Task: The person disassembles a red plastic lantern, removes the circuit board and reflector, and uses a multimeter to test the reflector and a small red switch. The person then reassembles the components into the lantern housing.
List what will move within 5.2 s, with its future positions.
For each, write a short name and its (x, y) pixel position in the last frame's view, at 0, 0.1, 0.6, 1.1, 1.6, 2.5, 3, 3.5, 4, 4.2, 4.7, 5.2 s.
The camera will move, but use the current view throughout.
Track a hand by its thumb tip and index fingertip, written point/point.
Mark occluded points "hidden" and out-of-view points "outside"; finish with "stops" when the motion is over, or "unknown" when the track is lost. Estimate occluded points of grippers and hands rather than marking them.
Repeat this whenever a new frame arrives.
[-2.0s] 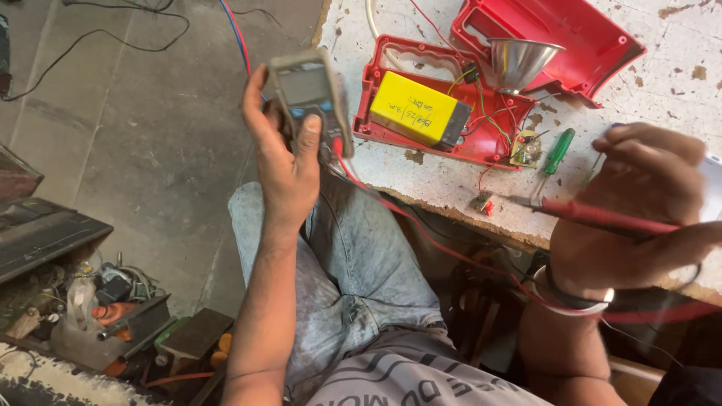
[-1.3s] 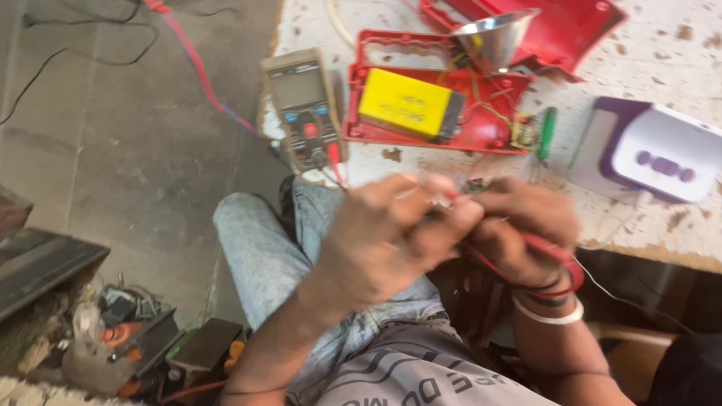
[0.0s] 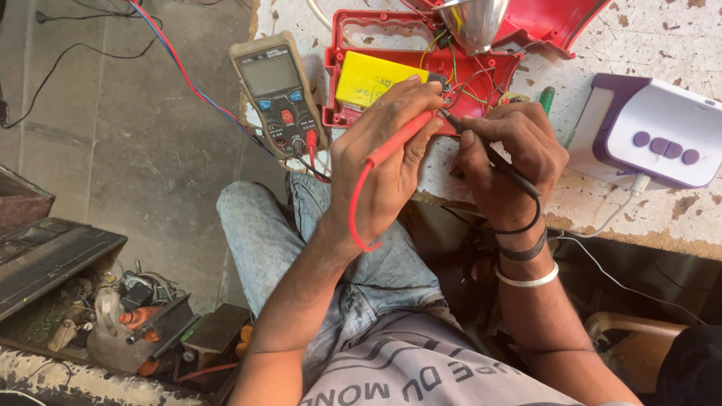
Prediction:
grey digital multimeter: (280, 97) (280, 97) (280, 97) (280, 97) (280, 97) (289, 92) (296, 94) (300, 116) (306, 103) (294, 96) stops
red test probe: (400, 136) (408, 131) (429, 110) (469, 118) (461, 115) (224, 125) (229, 123) (256, 151) (276, 138) (236, 130) (344, 132) (399, 110)
black test probe: (496, 160) (497, 162) (501, 160) (522, 170) (521, 166) (507, 188) (513, 187) (526, 185) (517, 150) (505, 152) (497, 151) (499, 155)
left hand: (442, 121)/(432, 97) (445, 118)/(435, 95) (454, 108)/(443, 78) (460, 120)/(449, 86) (447, 117)/(440, 85) (292, 121)/(252, 106) (293, 119)/(254, 111) (315, 132)/(279, 124) (299, 117)/(281, 115) (240, 134)/(235, 115) (409, 114)/(385, 128) (453, 106)/(451, 63)
right hand: (468, 132)/(469, 130) (469, 133)/(469, 130) (471, 128)/(472, 127) (477, 123)/(488, 126) (477, 127)/(481, 123) (483, 154)/(493, 154) (495, 153)/(503, 157) (494, 160)/(494, 150) (492, 127)/(485, 121) (482, 131)/(479, 125) (476, 124)/(472, 121) (476, 127)/(476, 120)

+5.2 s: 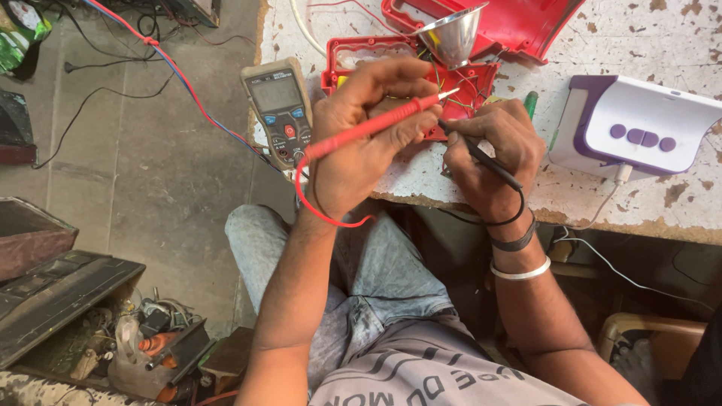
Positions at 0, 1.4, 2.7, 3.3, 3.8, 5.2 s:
red test probe: (378, 123) (465, 77) (409, 159) (362, 213) (394, 179) (331, 233)
black test probe: (483, 158) (488, 155) (516, 173) (522, 70) (569, 102) (509, 172)
silver cone reflector: (451, 36) (451, 36) (451, 36) (453, 37) (449, 68) (390, 232)
green circuit board: hidden hidden (497, 116) (497, 116) (482, 127) (458, 161)
left hand: (429, 114)/(422, 75) (450, 97)/(440, 64) (440, 128)/(434, 105) (382, 203)/(381, 186) (437, 175)/(418, 130) (390, 276)/(338, 221)
right hand: (458, 133)/(457, 127) (456, 132)/(450, 126) (492, 136)/(497, 127) (493, 68)/(494, 55) (514, 74)/(536, 79) (472, 172)/(493, 166)

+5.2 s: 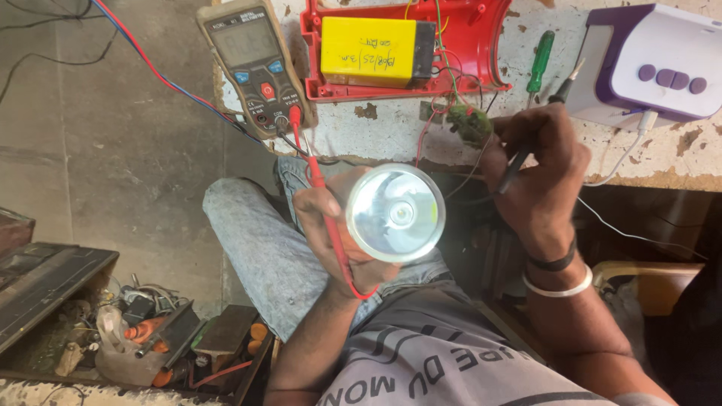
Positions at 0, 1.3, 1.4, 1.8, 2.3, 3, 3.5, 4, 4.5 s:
red test probe: (328, 220) (372, 198) (372, 200) (383, 205) (371, 198) (378, 218) (363, 211) (361, 156) (350, 161)
black test probe: (532, 138) (540, 141) (543, 144) (539, 141) (548, 132) (523, 164) (481, 105) (495, 102) (493, 95)
silver cone reflector: (395, 212) (423, 198) (425, 197) (438, 191) (421, 195) (406, 187) (411, 190) hidden hidden
green circuit board: (470, 124) (467, 119) (467, 120) (461, 127) (468, 126) (452, 124) (443, 122) (433, 119) (423, 117)
small red switch: (433, 113) (433, 113) (433, 113) (433, 113) (433, 113) (433, 113) (410, 119) (401, 101) (387, 101)
left hand: (400, 267)/(336, 204) (424, 200)/(391, 186) (425, 199)/(391, 187) (442, 202)/(398, 190) (418, 196)/(383, 200) (425, 212)/(390, 219) (410, 191)/(377, 202) (398, 122)/(367, 148) (387, 121)/(360, 150)
right hand: (488, 138)/(514, 130) (488, 136)/(518, 131) (492, 134)/(520, 133) (487, 141)/(519, 139) (501, 121)/(530, 120) (460, 155)/(487, 153) (445, 112)/(456, 122) (427, 100)/(476, 107) (439, 95)/(481, 93)

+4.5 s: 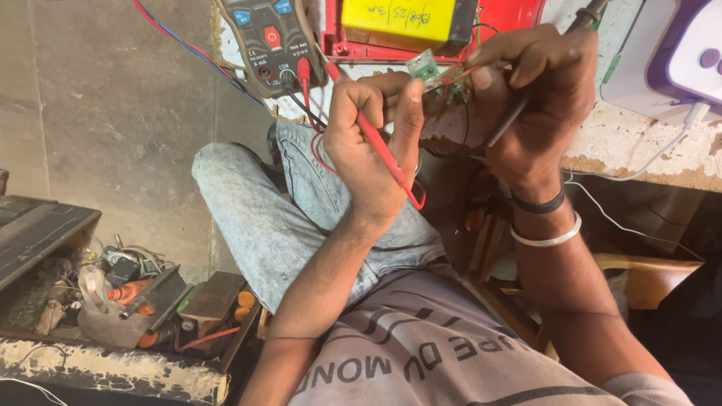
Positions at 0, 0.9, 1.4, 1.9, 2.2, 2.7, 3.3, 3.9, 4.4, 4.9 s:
red test probe: (370, 132) (354, 128) (383, 150) (380, 140) (400, 154) (439, 183) (416, 127) (350, 158) (356, 161) (406, 115)
black test probe: (539, 77) (515, 94) (591, 94) (562, 107) (542, 129) (549, 130) (569, 133) (549, 112) (547, 100) (534, 99)
green circuit board: (456, 92) (442, 94) (444, 97) (456, 98) (470, 99) (484, 91) (500, 88) (469, 95) (461, 96) (472, 84)
small red switch: (424, 68) (411, 60) (420, 69) (420, 69) (420, 69) (420, 69) (491, 96) (415, 108) (413, 102) (455, 66)
left hand: (417, 91)/(382, 121) (401, 84)/(370, 115) (439, 129)/(397, 136) (425, 121)/(390, 129) (449, 130)/(412, 141) (480, 167)/(455, 182) (482, 114)/(432, 121) (408, 128)/(369, 146) (409, 121)/(372, 145) (444, 81)/(422, 94)
right hand: (478, 69)/(526, 74) (459, 81)/(483, 88) (532, 55)/(574, 64) (509, 72)/(545, 73) (466, 123)/(511, 113) (472, 131)/(493, 137) (507, 133)/(547, 133) (490, 99)/(523, 93) (483, 89)/(528, 83) (469, 87)/(506, 80)

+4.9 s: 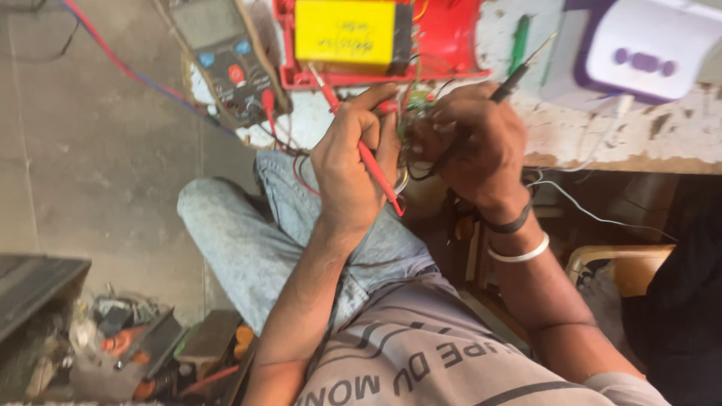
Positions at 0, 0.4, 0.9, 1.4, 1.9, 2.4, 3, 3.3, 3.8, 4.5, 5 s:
red test probe: (363, 150) (356, 157) (359, 153) (352, 140) (367, 134) (357, 155) (366, 150) (369, 148) (368, 153) (351, 163) (347, 188)
black test probe: (474, 122) (466, 108) (491, 121) (582, 129) hidden hidden hidden hidden (472, 143) (488, 124) (454, 160)
green circuit board: (417, 115) (427, 127) (427, 127) (427, 127) (427, 127) (427, 127) (427, 127) (427, 127) (427, 127) (423, 135) (423, 139)
small red switch: (393, 106) (410, 100) (407, 95) (412, 92) (438, 84) (405, 108) (408, 108) (409, 113) (402, 110) (394, 123) (398, 134)
white and purple device: (634, 51) (634, 51) (634, 51) (550, 106) (475, 238) hidden hidden hidden hidden hidden hidden
left hand: (393, 115)/(374, 130) (399, 114)/(367, 140) (400, 114)/(372, 120) (398, 104)/(365, 119) (418, 101)/(376, 115) (400, 118)/(381, 118) (408, 121)/(384, 127) (415, 125)/(378, 134) (407, 119)/(365, 129) (398, 135)/(363, 150) (388, 151)/(350, 166)
right hand: (417, 117)/(444, 109) (431, 106)/(446, 105) (465, 93)/(497, 96) (576, 138)/(609, 122) (506, 261)/(500, 222) (550, 101)/(573, 98) (546, 128)/(563, 127) (490, 216)/(491, 213) (437, 145)/(450, 131) (439, 117)/(439, 108) (429, 133)/(439, 131)

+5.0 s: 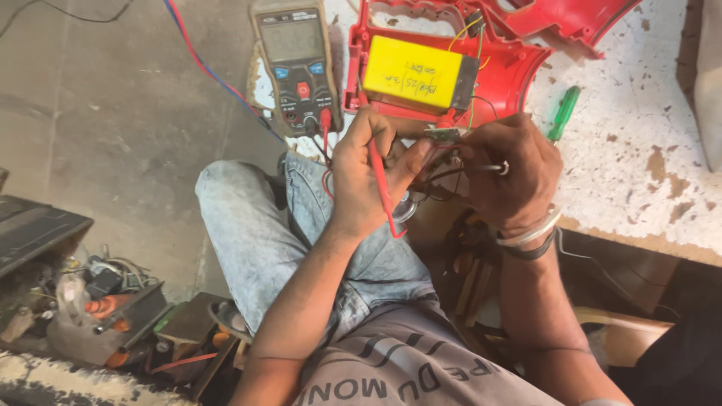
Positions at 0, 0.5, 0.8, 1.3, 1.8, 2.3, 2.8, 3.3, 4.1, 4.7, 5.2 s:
red test probe: (379, 175) (417, 134) (420, 132) (407, 139) (406, 101) (385, 110) (363, 183) (374, 221) (345, 231) (354, 240) (297, 220)
black test probe: (487, 168) (498, 142) (482, 144) (490, 139) (498, 133) (461, 157) (488, 219) (461, 238) (475, 229) (475, 275) hidden
green circuit board: (460, 142) (461, 145) hidden hidden hidden hidden (491, 79) stops
small red switch: (446, 129) hidden hidden hidden (480, 90) (454, 122) (460, 197) (433, 215) (423, 221) (406, 245) (334, 234)
left hand: (426, 146)/(386, 155) (437, 149)/(427, 142) (436, 147)/(433, 137) (465, 114)/(449, 112) (480, 95)/(423, 99) (449, 91)/(396, 98) (416, 167)/(379, 173) (429, 236)/(417, 194) (400, 228)/(392, 203) (398, 254)/(403, 225) (330, 241)/(326, 207)
right hand: (466, 139)/(479, 137) (490, 112)/(497, 118) (488, 126)/(481, 106) (486, 123)/(501, 104) (481, 111)/(514, 83) (441, 156)/(482, 120) (454, 195)/(480, 182) (433, 222)/(444, 207) (444, 228)/(446, 217) (437, 263)/(433, 253) (335, 273)/(330, 251)

